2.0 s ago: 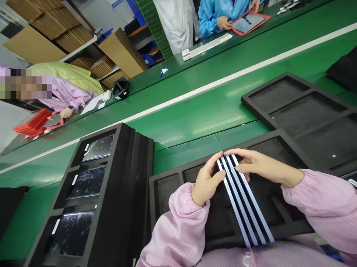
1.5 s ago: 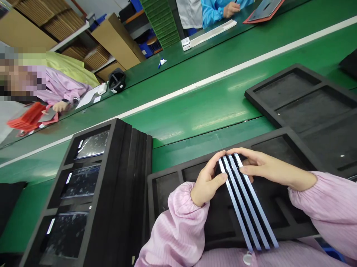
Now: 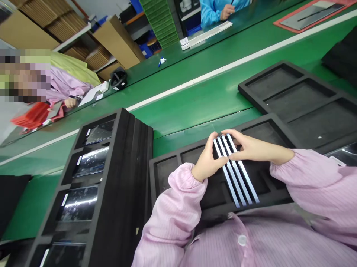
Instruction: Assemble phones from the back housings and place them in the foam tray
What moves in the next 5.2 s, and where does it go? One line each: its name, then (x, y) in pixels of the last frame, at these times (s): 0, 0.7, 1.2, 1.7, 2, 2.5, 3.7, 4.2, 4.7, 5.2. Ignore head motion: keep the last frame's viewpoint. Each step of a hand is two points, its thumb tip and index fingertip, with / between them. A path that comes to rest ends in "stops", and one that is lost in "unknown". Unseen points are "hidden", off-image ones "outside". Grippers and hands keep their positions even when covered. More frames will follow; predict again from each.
blue smartphone: (244, 170) (256, 216) outside (254, 251) (241, 230) (236, 212) (268, 173) stops
blue smartphone: (238, 171) (234, 187) (230, 203) (217, 190) (211, 183) (202, 173) (246, 223) (238, 219) (241, 215) (227, 203)
blue smartphone: (231, 171) hidden hidden hidden hidden hidden hidden hidden hidden (191, 175)
left hand: (228, 158)/(216, 133) (251, 216)/(246, 181) outside/(262, 219) unknown
right hand: (227, 156)/(219, 134) (255, 177)/(252, 144) (261, 195)/(252, 198) outside (244, 214)/(249, 198) (237, 182)/(249, 181) (277, 249)/(258, 228) (258, 199)/(238, 217) (236, 193)/(246, 187) (230, 174)/(234, 165)

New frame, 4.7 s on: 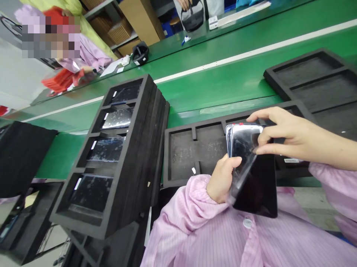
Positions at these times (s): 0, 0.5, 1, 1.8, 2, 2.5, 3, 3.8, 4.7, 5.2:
blue smartphone: (254, 171) (241, 161) (245, 160) (248, 149) (256, 158) (257, 152) (256, 155) (269, 134) (240, 126) (240, 126)
blue smartphone: hidden (210, 136) (214, 139) (222, 137) (231, 141) (232, 143) (228, 143) (219, 168) (254, 184) (241, 171)
blue smartphone: hidden hidden (208, 136) (202, 140) (206, 142) (212, 142) (213, 142) (188, 144) (215, 147) (216, 139)
left hand: (244, 158)/(244, 157) (229, 150)/(231, 149) (225, 145)/(227, 144) (241, 171)/(230, 154) (243, 179)/(237, 162) (244, 183)/(236, 162) (245, 182)/(237, 163) (210, 158)/(206, 159) (243, 182)/(238, 165) (229, 154)/(230, 150)
right hand: (255, 147)/(262, 150) (250, 134)/(252, 134) (247, 146)/(250, 146) (266, 132)/(269, 129) (281, 110)/(279, 98) (310, 114)/(306, 124) (292, 114)/(290, 123) (277, 113)/(275, 103) (288, 191)/(269, 199) (244, 137)/(249, 144)

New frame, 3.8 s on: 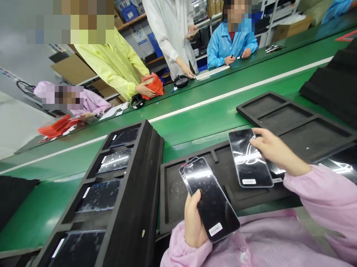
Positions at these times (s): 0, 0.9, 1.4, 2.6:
blue smartphone: (250, 158) (238, 171) stops
blue smartphone: (212, 199) (240, 212) (239, 195) (209, 180)
blue smartphone: (185, 175) (211, 175) (211, 166) (225, 207)
left hand: (203, 189)/(201, 190) (233, 209)/(228, 192) (217, 183)/(220, 178) (213, 212)/(213, 200)
right hand: (248, 141)/(247, 133) (263, 211)/(251, 221) (226, 167)/(233, 171) (224, 192)/(226, 203)

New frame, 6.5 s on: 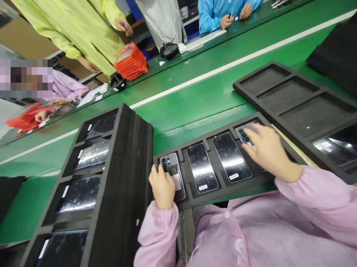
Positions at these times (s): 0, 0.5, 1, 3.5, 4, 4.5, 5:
blue smartphone: (252, 139) (252, 139) (252, 139) (252, 139) (252, 139) (246, 145) (238, 151)
blue smartphone: (231, 156) (237, 153) (227, 157) (227, 157) (227, 157) (227, 157) (218, 157)
blue smartphone: (202, 168) (194, 168) (203, 165) (202, 168) (202, 168) (202, 168) (211, 171)
blue smartphone: (173, 176) (171, 174) (171, 174) (171, 174) (171, 174) (173, 177) (198, 169)
left hand: (165, 171)/(161, 163) (193, 166)/(185, 151) (201, 170)/(199, 160) (161, 187)/(163, 178) (164, 176)/(165, 182) (167, 176)/(163, 177) (191, 167)/(188, 166)
right hand: (241, 145)/(240, 133) (235, 146)/(228, 133) (241, 152)/(238, 146) unknown

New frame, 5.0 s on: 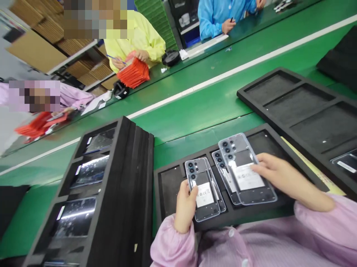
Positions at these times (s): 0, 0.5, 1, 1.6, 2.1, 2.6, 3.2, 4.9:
blue smartphone: (247, 169) (235, 176) (232, 181) (243, 177) (243, 182) (234, 180) (231, 182) (253, 207)
blue smartphone: (224, 174) (227, 187) (216, 187) (244, 182) (245, 192) (237, 178) (235, 181) (257, 220)
blue smartphone: (216, 189) (213, 213) (228, 209) (256, 203) (257, 212) (243, 176) (242, 179) (266, 238)
blue smartphone: (202, 189) (207, 187) (222, 191) (253, 198) (253, 205) (241, 178) (238, 179) (265, 233)
left hand: (194, 186)/(192, 183) (199, 176)/(197, 175) unknown
right hand: (250, 163)/(254, 167) (230, 166)/(232, 167) (231, 187)/(226, 162) (245, 201)/(245, 168) (244, 186)/(239, 174) (241, 196)/(236, 170) (248, 182)/(234, 171) (276, 257)/(264, 216)

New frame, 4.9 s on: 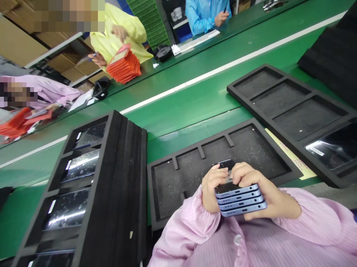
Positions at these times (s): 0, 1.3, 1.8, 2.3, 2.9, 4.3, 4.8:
blue smartphone: (234, 185) (233, 183) (227, 163) (231, 164) (232, 168) (223, 159) (219, 149)
blue smartphone: (239, 197) (237, 195) (223, 166) (227, 166) (228, 170) (218, 159) (214, 149)
blue smartphone: (244, 209) (241, 208) (217, 172) (219, 171) (218, 173) (208, 158) (204, 149)
blue smartphone: (242, 203) (239, 202) (220, 169) (223, 168) (223, 171) (213, 158) (209, 149)
right hand: (249, 219)/(241, 190) (249, 222)/(241, 190) (247, 193)/(240, 173) (213, 141)/(209, 139) (220, 148)/(209, 141) (215, 156)/(208, 142) (213, 159)/(207, 142)

